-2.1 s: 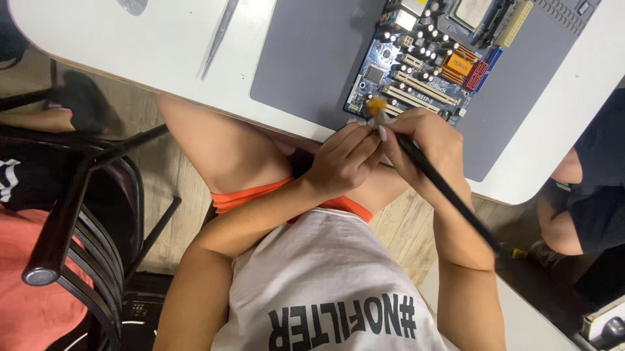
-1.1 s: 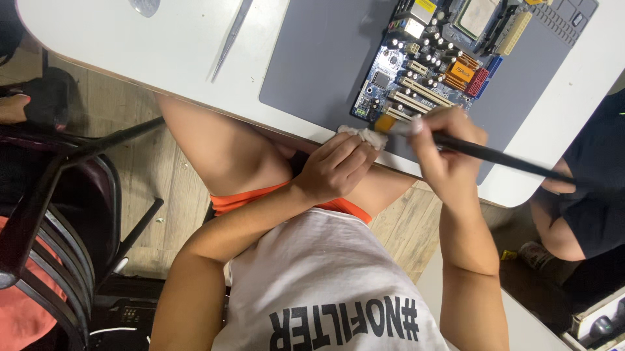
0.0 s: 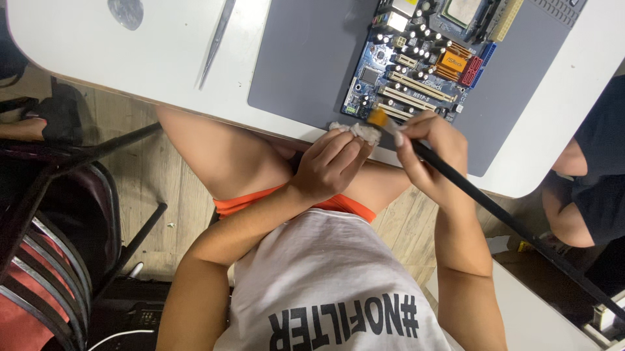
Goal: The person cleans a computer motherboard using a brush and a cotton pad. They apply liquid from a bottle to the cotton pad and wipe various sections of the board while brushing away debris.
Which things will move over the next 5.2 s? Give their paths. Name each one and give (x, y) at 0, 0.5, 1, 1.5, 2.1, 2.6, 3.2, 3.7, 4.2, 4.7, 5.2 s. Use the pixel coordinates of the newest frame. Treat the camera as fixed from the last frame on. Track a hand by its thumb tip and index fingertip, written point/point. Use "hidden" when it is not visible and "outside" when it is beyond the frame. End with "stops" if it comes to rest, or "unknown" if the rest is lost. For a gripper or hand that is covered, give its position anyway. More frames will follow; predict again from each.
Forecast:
long black brush with orange bristles: (471, 191) (478, 158) (503, 153) (483, 152) (474, 194) (447, 218) (461, 211) (458, 223) (467, 226) (455, 230) (484, 205)
white cotton pad: (356, 131) (364, 128) (365, 127) (361, 127) (363, 128) (360, 128) (359, 135) (359, 136) (357, 135) (383, 140) (381, 138)
left hand: (368, 149)/(365, 147) (376, 145)/(376, 143) (379, 140)/(373, 145) (376, 142)/(374, 142) (375, 142)/(373, 143) (372, 146)/(369, 147) (367, 154)/(368, 153) (363, 157)/(370, 150) (366, 153)/(369, 150) (388, 161)/(389, 157) (388, 159)/(387, 155)
right hand: (400, 136)/(405, 136) (414, 137)/(419, 130) (423, 134)/(429, 141) (410, 135)/(413, 131) (409, 137)/(413, 149) (399, 153)/(404, 167) (389, 147)/(395, 157) (422, 155)/(422, 166) (432, 159)/(433, 171) (424, 157)/(427, 163) (438, 146)/(439, 163)

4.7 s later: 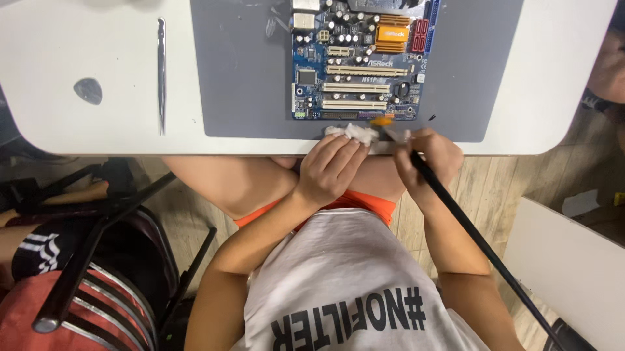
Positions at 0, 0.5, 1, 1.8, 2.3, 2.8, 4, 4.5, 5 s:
long black brush with orange bristles: (454, 209) (478, 174) (466, 153) (447, 166) (497, 153) (494, 162) (474, 209) (486, 178) (485, 176)
white cotton pad: (352, 133) (351, 132) (350, 131) (338, 129) (352, 131) (352, 131) (359, 133) (368, 132) (366, 132)
left hand: (361, 153)/(364, 148) (362, 150)/(364, 146) (365, 147)/(366, 144) (364, 150)/(365, 142) (365, 145)/(365, 143) (365, 146)/(367, 144) (369, 150)/(370, 147) (380, 145)/(379, 145) (381, 148)/(380, 145)
right hand: (404, 138)/(408, 144) (410, 124)/(416, 142) (377, 110)/(392, 133) (355, 113)/(366, 133) (420, 106)/(430, 126) (419, 117)/(429, 134) (397, 141)/(408, 145) (404, 129)/(412, 137) (405, 131)/(414, 138)

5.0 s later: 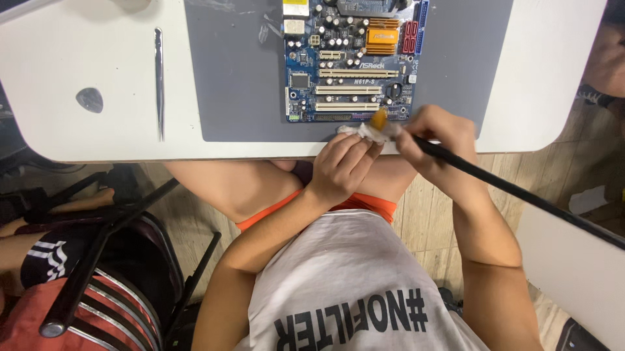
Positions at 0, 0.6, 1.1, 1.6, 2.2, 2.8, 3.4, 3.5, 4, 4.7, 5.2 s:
long black brush with orange bristles: (478, 174) (467, 202) (541, 154) (481, 70) (450, 68) stops
white cotton pad: (362, 133) (364, 139) (364, 142) (337, 147) (280, 145) (212, 137) (204, 79) (212, 79) (237, 78) (225, 92) (235, 88)
translucent needle-tip squeeze bottle: (131, 5) (131, 5) (131, 5) (131, 5) (131, 5) outside (270, 58) (268, 55) (265, 49) stops
left hand: (378, 148)/(377, 145) (371, 157)/(369, 157) (370, 153)/(374, 154) (324, 154)/(325, 136) (294, 144)/(282, 127) (204, 134)/(199, 122) (181, 88)/(198, 69) (179, 88)/(204, 56) (209, 92)/(220, 61) (198, 104)/(218, 81) (207, 95)/(216, 94)
right hand: (401, 130)/(410, 138) (390, 139)/(402, 146) (479, 123)/(488, 140) (467, 90)/(482, 105) (290, 152)/(287, 132) outside (293, 61)/(263, 19) (303, 51)/(262, 19) (327, 20)/(251, 21) (307, 23)/(249, 20) (328, 22)/(241, 29)

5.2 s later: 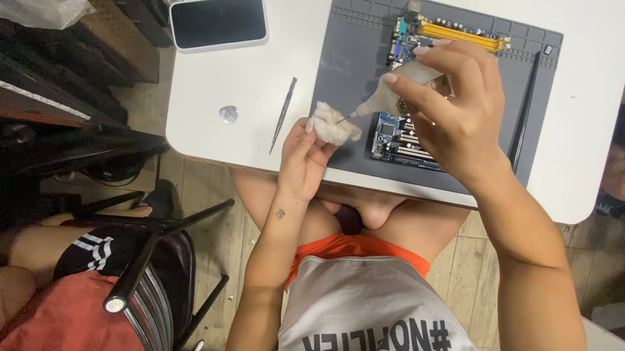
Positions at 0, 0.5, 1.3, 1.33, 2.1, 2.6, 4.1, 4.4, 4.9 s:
long black brush with orange bristles: (525, 119) (525, 119) (525, 119) (525, 119) (525, 119) (525, 119) (525, 119) (525, 119) (517, 141)
white cotton pad: (334, 125) (333, 129) (334, 135) (335, 136) (332, 132) (323, 120) (418, 209) (426, 211) (439, 184)
translucent needle-tip squeeze bottle: (410, 90) (406, 92) (407, 103) (407, 103) (384, 109) (384, 100) (266, 56) stops
left hand: (313, 126)/(317, 127) (314, 128)/(312, 134) (313, 130)/(309, 138) (313, 130)/(311, 138) (314, 129)/(316, 114) (316, 130)/(304, 106) (412, 226)/(407, 192) (423, 220)/(427, 218) (429, 192)/(427, 189)
right hand: (441, 84)/(392, 77) (416, 74)/(384, 83) (417, 87)/(389, 93) (416, 87)/(389, 94) (388, 115)/(377, 90) (378, 111)/(381, 76) (426, 211)/(428, 199) (430, 213)/(427, 206) (495, 173)/(514, 174)

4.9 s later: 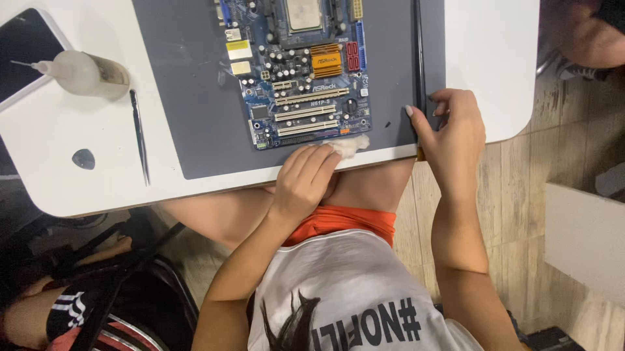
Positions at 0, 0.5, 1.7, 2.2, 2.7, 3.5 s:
long black brush with orange bristles: (420, 63) (504, 85) (455, 163) (451, 147) (467, 108) (471, 110)
left hand: (339, 158)/(339, 154) (344, 152)/(345, 147) (345, 160)/(347, 155) (346, 156)/(346, 150) (348, 154)/(351, 148) (355, 151)/(358, 146)
right hand: (415, 105)/(435, 99) (429, 118)/(442, 110) (388, 142)/(389, 135) (379, 133)/(378, 129) (388, 111)/(389, 116) (383, 114)/(381, 117)

